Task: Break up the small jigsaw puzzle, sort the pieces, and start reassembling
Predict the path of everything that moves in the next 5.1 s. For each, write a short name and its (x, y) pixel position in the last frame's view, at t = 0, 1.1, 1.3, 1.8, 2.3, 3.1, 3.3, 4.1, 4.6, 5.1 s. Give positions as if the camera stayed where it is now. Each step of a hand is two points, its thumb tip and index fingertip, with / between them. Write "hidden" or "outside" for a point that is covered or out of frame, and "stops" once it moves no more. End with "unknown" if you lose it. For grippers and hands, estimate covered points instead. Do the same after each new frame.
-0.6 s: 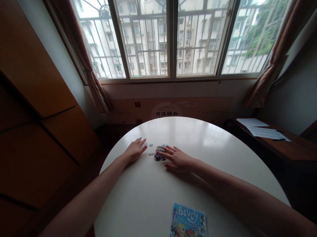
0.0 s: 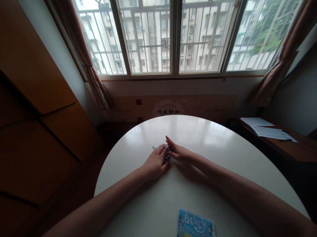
pile of small jigsaw pieces: (166, 153) (166, 154) (164, 155) (163, 157) (162, 153) (147, 152) (146, 152) (139, 152) (133, 150) (132, 152)
left hand: (169, 164)/(167, 147) (165, 159)/(165, 146) (162, 158)/(162, 144) (164, 155)/(168, 147) (165, 164)/(164, 149) (130, 137)/(134, 134) (139, 141)/(141, 138) (119, 137)/(125, 136) (117, 137)/(124, 137) (111, 137)/(120, 134)
right hand: (169, 152)/(167, 136) (172, 150)/(169, 137) (176, 156)/(172, 147) (171, 171)/(163, 159) (169, 157)/(165, 145) (145, 161)/(143, 142) (148, 156)/(148, 138) (137, 159)/(138, 141) (134, 154)/(134, 141) (129, 161)/(131, 141)

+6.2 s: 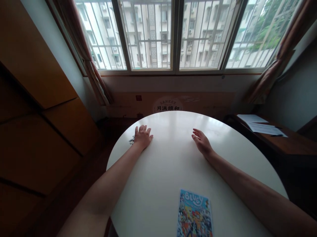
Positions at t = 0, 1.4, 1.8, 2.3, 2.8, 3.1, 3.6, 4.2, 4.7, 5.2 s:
pile of small jigsaw pieces: (135, 139) (141, 139) (141, 139) (141, 139) (142, 138) (146, 138) (163, 144) (191, 161) (185, 159) (185, 159)
Bluey picture card: (195, 216) (191, 225) (189, 212) stops
left hand: (153, 136)/(153, 132) (176, 143)/(172, 148) (175, 144)/(171, 148) (167, 139)/(163, 143) (144, 131)/(143, 130) (150, 136)/(148, 134) (167, 147)/(167, 140) (195, 160)/(196, 153) (180, 142)/(180, 140) (177, 142)/(178, 138)
right hand: (192, 135)/(193, 131) (190, 196)/(195, 184) (183, 158)/(195, 160) (190, 142)/(193, 149) (191, 140)/(192, 148) (190, 140)/(192, 147) (191, 138)/(192, 146) (197, 133)/(197, 142) (195, 143)/(194, 145) (201, 150)/(192, 152)

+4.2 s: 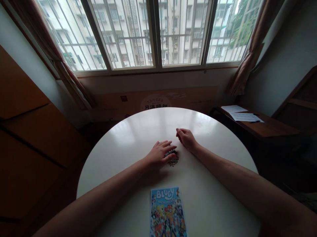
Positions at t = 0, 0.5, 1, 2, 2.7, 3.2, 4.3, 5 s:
pile of small jigsaw pieces: (171, 157) (166, 156) (166, 155) (166, 155) (166, 155) (163, 157) (166, 155) (166, 155)
left hand: (175, 155)/(177, 148) (160, 139)/(162, 137) (156, 139)/(158, 136) (153, 137)/(156, 137) (147, 155)/(150, 154) (149, 155)/(142, 150) (156, 163)/(148, 157) (163, 160)/(159, 158)
right hand: (176, 128)/(178, 137) (175, 138)/(175, 140) (182, 144)/(173, 147) (181, 142)/(175, 144) (182, 143)/(175, 145) (162, 167)/(152, 159) (168, 154)/(161, 152) (171, 144)/(167, 143)

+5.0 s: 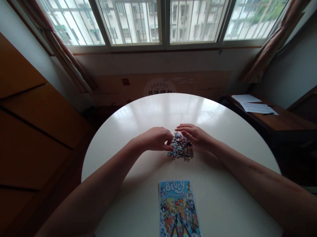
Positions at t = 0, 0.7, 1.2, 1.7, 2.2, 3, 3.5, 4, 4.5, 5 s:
small jigsaw piece: hidden hidden (147, 116) (150, 122) stops
small jigsaw piece: hidden hidden hidden hidden hidden hidden hidden (179, 132) (177, 132) (146, 118)
left hand: (171, 150)/(167, 147) (171, 153)/(170, 153) (150, 120)/(149, 118) (150, 123)/(148, 123) (150, 121)/(147, 124) (149, 123)/(147, 125) (148, 122)/(147, 123) (157, 118)/(157, 119) (177, 137)/(179, 134) (146, 120)/(145, 119)
right hand: (181, 133)/(175, 131) (182, 136)/(176, 136) (182, 147)/(175, 151) (181, 153)/(175, 156) (179, 151)/(170, 149) (182, 151)/(171, 147) (183, 150)/(173, 149) (181, 135)/(174, 128) (180, 135)/(175, 125) (185, 131)/(178, 123)

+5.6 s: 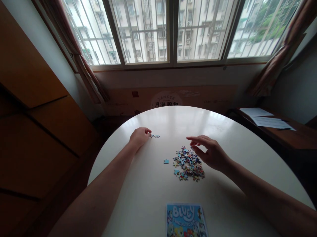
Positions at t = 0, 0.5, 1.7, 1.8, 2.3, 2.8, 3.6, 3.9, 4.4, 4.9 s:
small blue jigsaw piece: (176, 172) (176, 172) (176, 172) (176, 172) (153, 168) (159, 142) (159, 140) (160, 140) (168, 136) (167, 136)
left hand: (150, 134)/(151, 134) (162, 145)/(160, 137) (173, 164)/(174, 164) (175, 169)/(172, 167) (151, 167)/(150, 162) (158, 140)/(159, 142) (152, 135)/(158, 137) (159, 140)/(160, 141) (158, 135)/(167, 133) (156, 135)/(167, 134)
right hand: (194, 146)/(187, 140) (194, 146)/(187, 143) (188, 157)/(185, 159) (189, 155)/(186, 158) (189, 154)/(186, 155) (189, 152)/(186, 153) (191, 149)/(187, 151) (191, 149)/(187, 151) (192, 147)/(188, 149) (187, 158)/(183, 157)

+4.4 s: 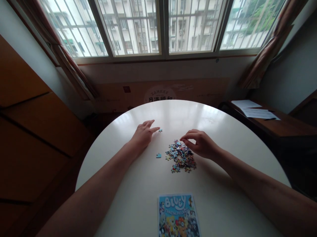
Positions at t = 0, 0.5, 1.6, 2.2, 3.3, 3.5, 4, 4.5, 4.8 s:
small jigsaw piece: hidden hidden hidden hidden (172, 147) (168, 140) (138, 134) (139, 133) (140, 136)
left hand: (151, 131)/(159, 128) (148, 131)/(159, 129) (163, 144)/(172, 149) (173, 144)/(171, 143) (173, 150)/(174, 148) (168, 141)/(167, 140) (138, 134)/(137, 133) (139, 134)/(137, 134) (140, 137)/(136, 135)
right hand: (184, 141)/(180, 143) (179, 151)/(175, 151) (180, 151)/(173, 148) (184, 139)/(180, 140) (187, 134)/(183, 135) (187, 133)/(183, 135) (187, 134)/(184, 136) (187, 134)/(184, 136) (189, 131)/(186, 133)

